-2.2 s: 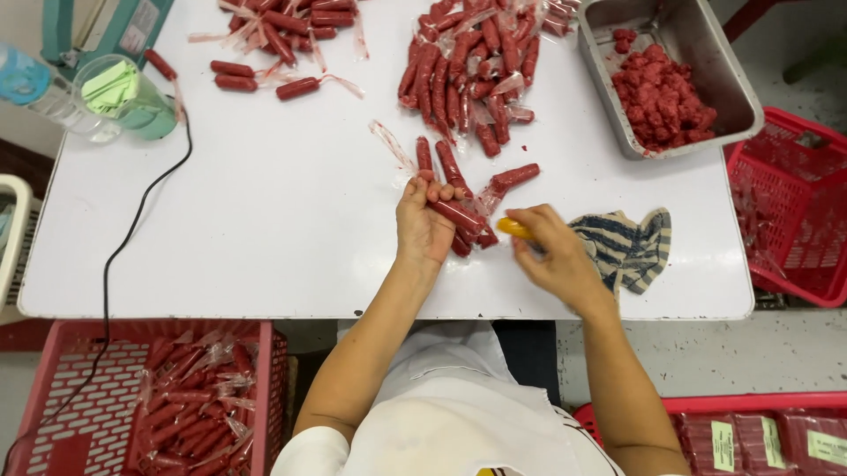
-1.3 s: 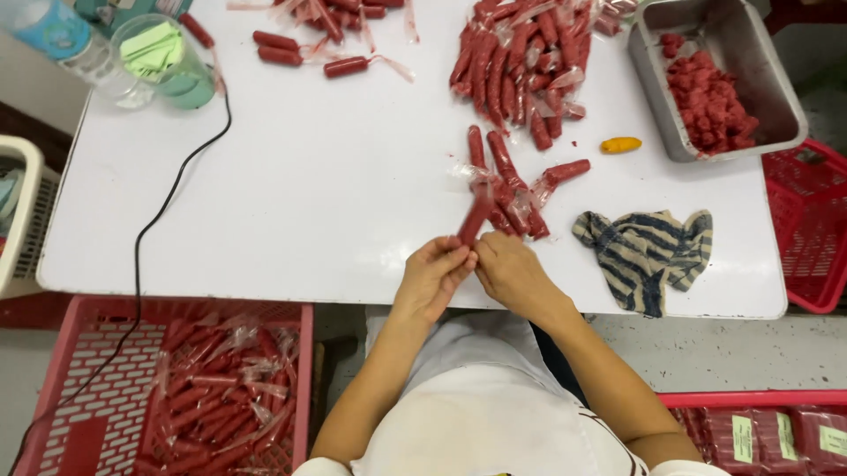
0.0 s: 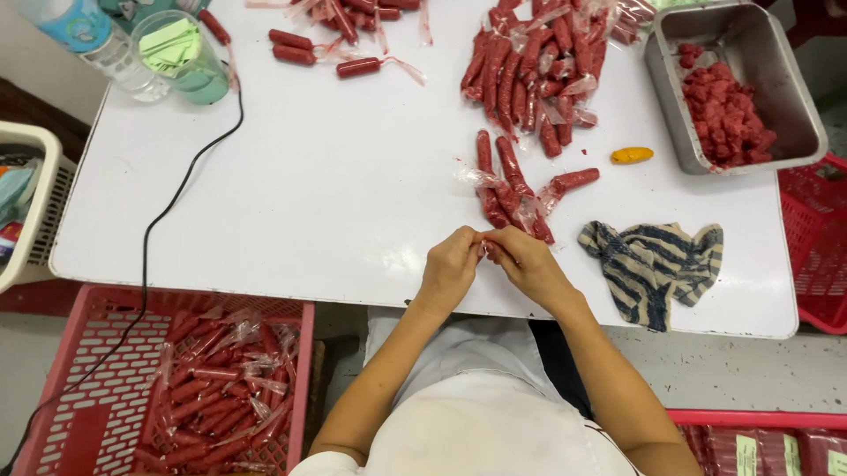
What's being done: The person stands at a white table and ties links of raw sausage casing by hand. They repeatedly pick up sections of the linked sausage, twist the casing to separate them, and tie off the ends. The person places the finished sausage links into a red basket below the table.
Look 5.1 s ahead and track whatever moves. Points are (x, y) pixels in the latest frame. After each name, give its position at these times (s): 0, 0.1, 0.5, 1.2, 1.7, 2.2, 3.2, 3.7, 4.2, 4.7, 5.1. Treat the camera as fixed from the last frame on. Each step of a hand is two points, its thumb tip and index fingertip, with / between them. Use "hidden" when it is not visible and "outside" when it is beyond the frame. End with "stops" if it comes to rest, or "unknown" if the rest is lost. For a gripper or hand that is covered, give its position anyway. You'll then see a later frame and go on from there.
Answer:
red sausage in clear casing: (484, 247) (500, 245) (543, 243) hidden hidden hidden hidden hidden hidden hidden hidden
red sausage in clear casing: (510, 204) (510, 204) (510, 204) (495, 207) (529, 294) (456, 244) (544, 243) (485, 235) (491, 275) (490, 276) (490, 259)
left hand: (478, 244)/(482, 244) (495, 244)/(503, 243) (533, 254)/(537, 248) (373, 276)/(374, 266) (576, 256)/(567, 285) (455, 229)/(466, 236) (565, 214)/(560, 227) (484, 248)/(490, 248) (495, 261)/(493, 256) (490, 255)/(490, 253) (488, 252)/(492, 252)
right hand: (491, 245)/(481, 238) (503, 246)/(498, 240) (549, 233)/(545, 240) (495, 181)/(478, 186) (609, 193)/(587, 203) (461, 241)/(455, 222) (724, 124)/(734, 124) (520, 240)/(512, 231) (504, 258)/(504, 265) (499, 261)/(494, 250) (494, 254)/(487, 245)

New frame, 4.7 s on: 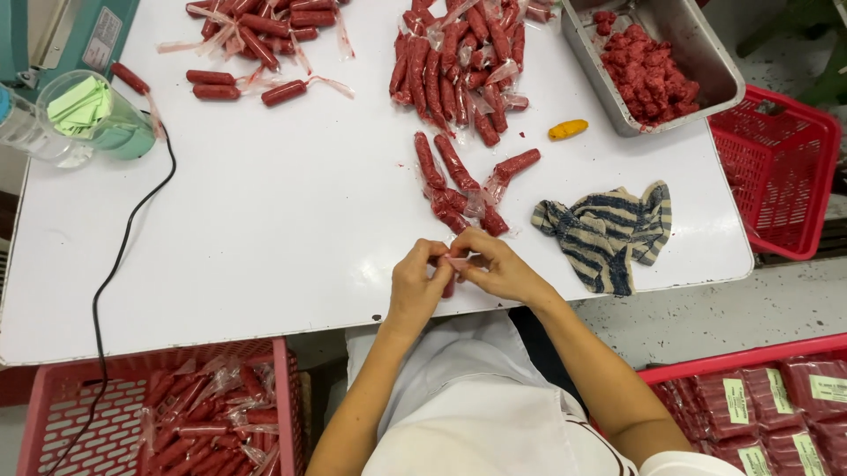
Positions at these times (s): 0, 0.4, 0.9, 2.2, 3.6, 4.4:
small yellow tool: (568, 130) (568, 130) (568, 130) (568, 130) (568, 130) (548, 171)
red sausage in clear casing: (449, 279) (445, 262) (503, 248) hidden hidden hidden
red sausage in clear casing: (426, 157) (426, 157) (426, 157) (474, 277) (511, 176) (471, 169)
left hand: (445, 258)/(443, 256) (441, 256)/(444, 256) (499, 252)/(500, 249) (484, 232)/(496, 252) (546, 133)/(549, 144) (443, 136)/(448, 131)
right hand: (454, 262)/(448, 253) (449, 256)/(441, 249) (524, 219)/(522, 222) (506, 193)/(498, 186) (667, 78)/(660, 58) (535, 175)/(542, 157)

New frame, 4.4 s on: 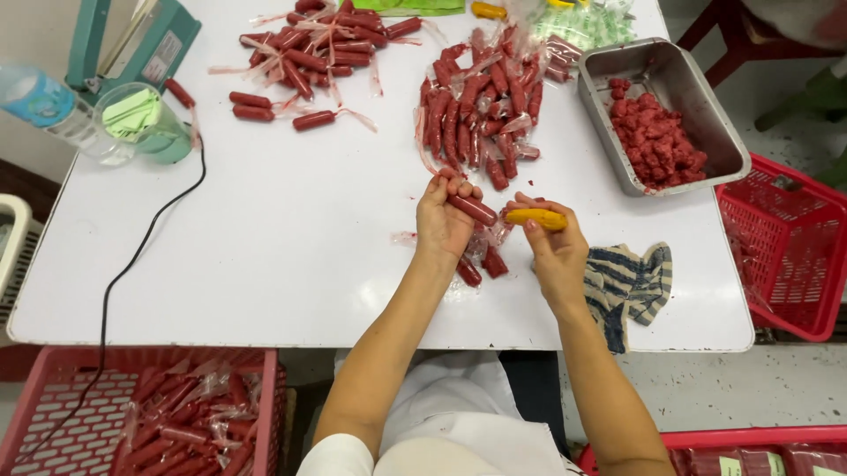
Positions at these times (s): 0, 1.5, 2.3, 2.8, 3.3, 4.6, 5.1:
small yellow tool: (535, 218) (573, 230) stops
red sausage in clear casing: (471, 208) (438, 299) (426, 287) (475, 278) (277, 330) hidden hidden
red sausage in clear casing: (456, 198) (456, 198) (456, 198) (456, 198) (456, 198) (441, 282) (535, 255)
left hand: (444, 175)/(448, 170) (442, 290)/(440, 280) (426, 283)/(426, 282) (474, 284)/(476, 283) (309, 328)/(304, 326) (437, 261)/(449, 265) (569, 218)/(570, 234)
right hand: (520, 220)/(529, 204) (451, 279)/(444, 286) (437, 284)/(427, 273) (484, 269)/(481, 265) (468, 234)/(478, 233) (441, 272)/(419, 245) (573, 218)/(590, 216)

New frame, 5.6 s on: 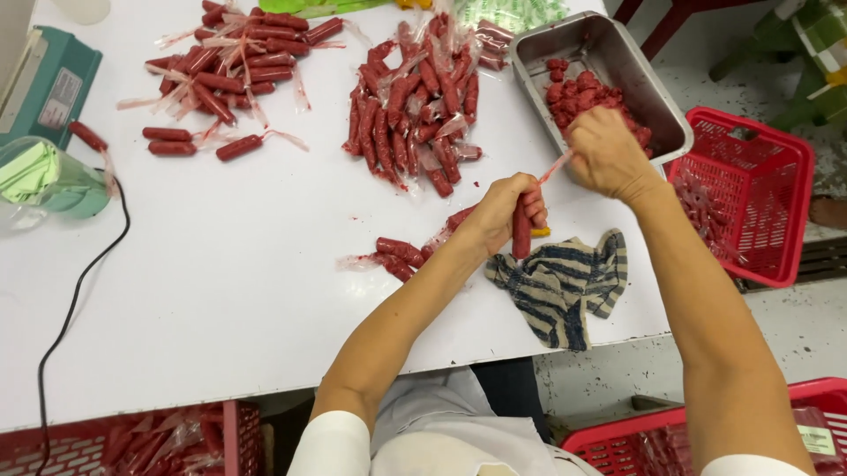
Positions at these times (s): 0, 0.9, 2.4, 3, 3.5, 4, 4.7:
striped cloth: (561, 284) (561, 284) (561, 284) (569, 279) (541, 293) (540, 288) (566, 274)
red sausage in clear casing: (521, 231) (398, 272) (435, 315) (456, 299) (480, 301) (348, 354) hidden
red sausage in clear casing: (438, 270) (438, 270) (438, 270) (438, 270) (438, 270) (438, 270) (432, 239)
left hand: (534, 187)/(524, 201) (383, 321)/(380, 311) (414, 319)/(419, 326) (466, 305)/(468, 301) (476, 311)/(478, 308) (355, 367)/(354, 369) (431, 239)/(435, 232)
right hand: (572, 151)/(579, 148) (395, 328)/(389, 327) (430, 316)/(420, 310) (536, 291)/(537, 288) (487, 315)/(482, 303) (565, 276)/(566, 266) (555, 309)/(546, 289)

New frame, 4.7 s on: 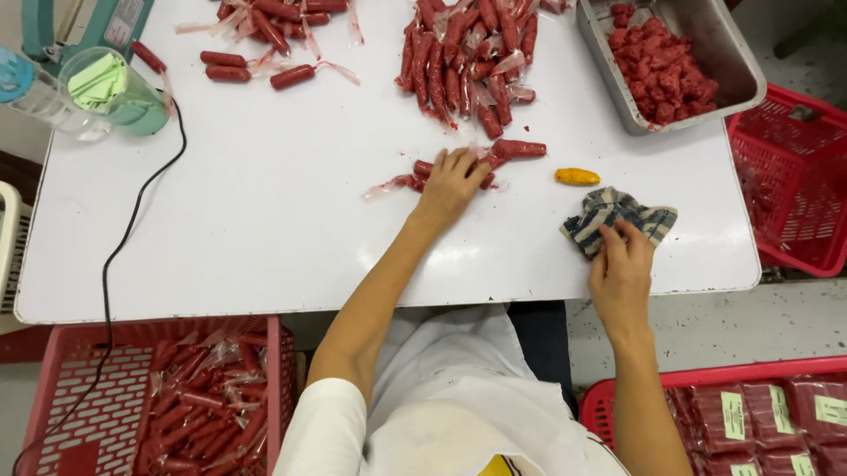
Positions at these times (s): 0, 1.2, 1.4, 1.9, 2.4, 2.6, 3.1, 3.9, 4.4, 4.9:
red sausage in clear casing: (482, 177) (465, 243) (431, 241) (483, 226) (569, 169) (583, 145) (650, 57) (648, 65) (651, 52) (654, 36)
left hand: (480, 179)/(486, 170) (459, 197)/(463, 222) (411, 196)/(422, 219) (470, 191)/(481, 180) (562, 193)/(551, 169) (569, 174)/(563, 162) (641, 57)/(633, 66) (639, 48)/(638, 55) (643, 26)/(643, 35) (638, 6)/(631, 7)
right hand: (605, 250)/(600, 227) (499, 160)/(494, 149) (444, 225)/(450, 197) (473, 221)/(480, 201) (582, 157)/(593, 141) (608, 127)/(620, 115) (665, 73)/(684, 18) (639, 72)/(640, 63) (648, 61)/(642, 68) (662, 62)/(657, 71)

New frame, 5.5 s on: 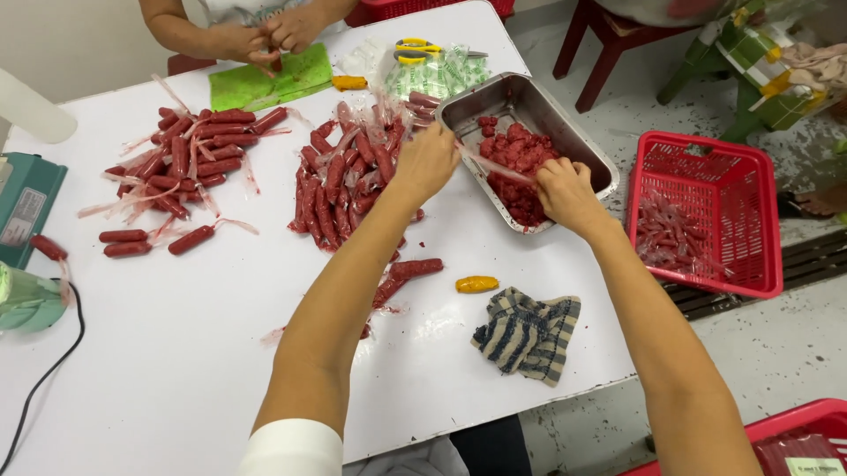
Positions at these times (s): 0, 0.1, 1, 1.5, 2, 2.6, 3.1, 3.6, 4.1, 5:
striped cloth: (527, 333) (527, 333) (527, 333) (527, 333) (527, 333) (527, 333) (527, 333) (505, 314) (500, 341) (488, 358)
red sausage in clear casing: (496, 167) (499, 168) (506, 176) (492, 156) (441, 232) (305, 401) outside hidden hidden hidden
red sausage in clear casing: (320, 336) (320, 336) (320, 336) (320, 336) (320, 336) (320, 336) (320, 336) (320, 336) (318, 325) (368, 379)
left hand: (458, 147)/(450, 151) (474, 147)/(472, 151) (488, 142)/(488, 150) (436, 100)/(437, 117) (405, 149)/(389, 171) (316, 340)/(280, 366) outside outside (361, 317)/(341, 319) (369, 376)/(381, 389)
right hand: (536, 190)/(541, 189) (537, 193)/(536, 184) (520, 187)/(515, 186) (533, 187)/(533, 190) (506, 187)/(529, 162) (528, 192)/(526, 191) unknown

